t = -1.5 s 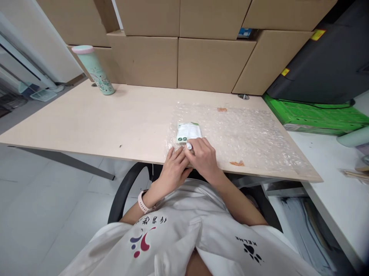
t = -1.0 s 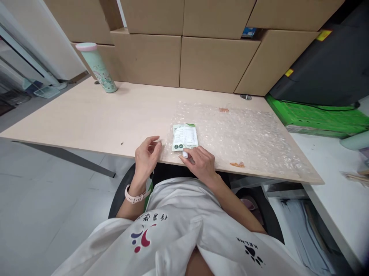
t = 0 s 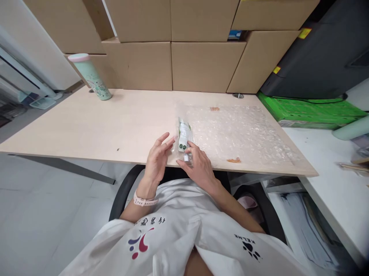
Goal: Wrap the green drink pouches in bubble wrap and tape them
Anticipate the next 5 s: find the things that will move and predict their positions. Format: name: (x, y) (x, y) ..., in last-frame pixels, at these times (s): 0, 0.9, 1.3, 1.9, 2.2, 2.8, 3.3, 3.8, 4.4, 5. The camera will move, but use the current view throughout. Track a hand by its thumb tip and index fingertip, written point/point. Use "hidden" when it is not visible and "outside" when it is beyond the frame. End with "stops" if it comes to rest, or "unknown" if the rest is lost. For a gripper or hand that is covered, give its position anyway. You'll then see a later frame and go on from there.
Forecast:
green and white drink pouch: (184, 137) (211, 145) (203, 142) (201, 139) (201, 140) (210, 138) (205, 140) (205, 141) (206, 142) (227, 145)
clear bubble wrap sheet: (231, 135) (245, 138) (234, 136) (237, 135) (236, 135) (237, 132) (219, 133) (219, 133) (222, 134) (229, 135)
left hand: (168, 143)/(170, 134) (199, 145)/(205, 139) (172, 140)/(174, 138) (212, 154)/(218, 150) (214, 162)/(218, 157) (209, 154)/(207, 136) (210, 163)/(224, 151) (210, 165)/(223, 159) (196, 153)/(192, 136) (229, 168)/(243, 155)
right hand: (178, 160)/(184, 153) (221, 147)/(218, 141) (216, 144)/(215, 133) (218, 143)/(218, 139) (214, 147)/(208, 142) (205, 161)/(211, 136) (217, 154)/(208, 158) (225, 160)/(219, 155) (205, 170)/(208, 149) (231, 175)/(230, 174)

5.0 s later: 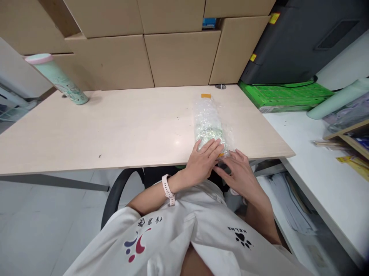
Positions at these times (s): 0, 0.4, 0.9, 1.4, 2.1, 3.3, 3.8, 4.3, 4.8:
green and white drink pouch: (210, 139) (210, 140) (200, 151) (200, 156) (205, 168) (187, 137) (185, 138) (184, 135) (188, 135)
clear bubble wrap sheet: (212, 128) (211, 130) (201, 138) (202, 146) (197, 138) (188, 137) (186, 137) (186, 135) (190, 137)
left hand: (214, 160)/(226, 146) (208, 160)/(224, 151) (199, 168)/(211, 161) (198, 175)/(210, 170) (173, 146)/(195, 135) (186, 134)/(169, 114) (190, 148)/(188, 128) (190, 145)/(187, 125) (192, 152)/(188, 132)
right hand: (217, 167)/(216, 166) (227, 162)/(228, 157) (215, 185)/(211, 164) (215, 176)/(200, 169) (211, 170)/(208, 151) (188, 149)/(192, 126) (180, 159)/(188, 127) (178, 156)/(188, 125) (207, 141)/(209, 132)

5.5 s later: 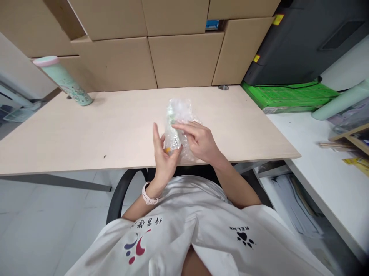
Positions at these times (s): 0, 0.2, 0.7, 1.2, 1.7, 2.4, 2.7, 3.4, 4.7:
green and white drink pouch: (173, 134) (164, 138) (178, 136) (177, 132) (190, 133) (178, 126) (169, 135) (167, 138) (197, 133)
clear bubble wrap sheet: (182, 132) (170, 129) (202, 125) (217, 124) (225, 127) (215, 129) (215, 129) (215, 129) (226, 122)
left hand: (183, 145)/(155, 123) (170, 146)/(142, 132) (168, 142)/(166, 141) (145, 141)/(140, 132) (176, 158)/(180, 150) (183, 168)/(186, 155) (179, 165)/(184, 160) (147, 146)/(143, 139) (204, 150)/(212, 140)
right hand: (190, 134)/(170, 127) (176, 135)/(157, 134) (237, 136)/(227, 127) (276, 131)/(267, 118) (197, 135)/(200, 125) (186, 130)/(181, 125) (175, 141)/(171, 135) (177, 143)/(171, 136) (210, 151)/(207, 156)

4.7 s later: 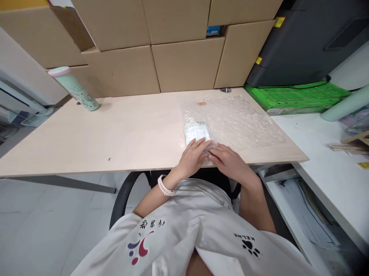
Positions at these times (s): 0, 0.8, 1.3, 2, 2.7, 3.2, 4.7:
green and white drink pouch: (198, 136) (191, 139) (202, 135) (202, 139) (231, 133) (232, 137) (222, 153)
clear bubble wrap sheet: (228, 125) (218, 127) (212, 127) (218, 131) (224, 124) (228, 127) (221, 136)
left hand: (205, 153)/(214, 143) (185, 151)/(179, 138) (209, 154)/(221, 142) (201, 159)/(213, 153) (234, 160)/(244, 144) (234, 160)/(238, 151) (218, 164)/(225, 173)
right hand: (212, 154)/(208, 158) (199, 149)/(193, 141) (226, 143)/(221, 143) (212, 153)/(206, 147) (236, 150)/(232, 158) (237, 157)/(235, 160) (229, 159)/(230, 162)

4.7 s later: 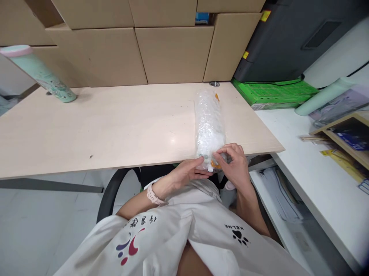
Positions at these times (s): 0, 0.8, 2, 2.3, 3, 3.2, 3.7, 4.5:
green and white drink pouch: (210, 146) (210, 153) (188, 130) (183, 130) (182, 134) (185, 133) (184, 130) (170, 132)
clear bubble wrap sheet: (210, 130) (230, 97) (190, 133) (185, 134) (186, 136) (187, 135) (188, 133) (188, 121)
left hand: (207, 157)/(213, 166) (204, 177)/(207, 179) (187, 136)/(182, 127) (185, 132)/(170, 113) (190, 145)/(185, 124) (191, 149)/(184, 124) (193, 148)/(176, 121) (172, 145)/(173, 130)
right hand: (217, 152)/(217, 155) (211, 162)/(209, 157) (192, 135)/(212, 111) (188, 133)/(183, 119) (188, 136)/(184, 120) (202, 130)/(203, 118) (193, 126)/(186, 120) (218, 122)/(208, 117)

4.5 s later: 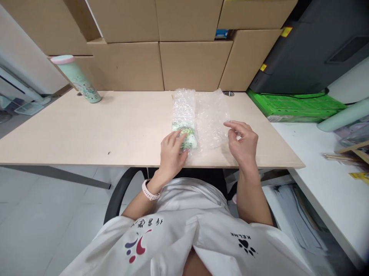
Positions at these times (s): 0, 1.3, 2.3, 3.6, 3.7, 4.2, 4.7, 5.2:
green and white drink pouch: (184, 136) (203, 138) (201, 136) (181, 140) (182, 139) (208, 140) (210, 137) (208, 137)
clear bubble wrap sheet: (202, 127) (234, 134) (226, 133) (225, 133) (227, 133) (236, 132) (235, 130) (233, 129)
left hand: (184, 149)/(187, 134) (166, 140)/(155, 125) (197, 172)/(201, 161) (170, 147)/(163, 135) (172, 147)/(167, 133) (211, 151)/(217, 146) (200, 146)/(202, 148) (206, 150)/(207, 153)
right hand: (233, 131)/(223, 125) (298, 147)/(297, 133) (204, 139)/(204, 130) (189, 149)/(186, 140) (191, 149)/(186, 141) (207, 158)/(204, 166) (217, 148)/(216, 143) (218, 137)/(215, 139)

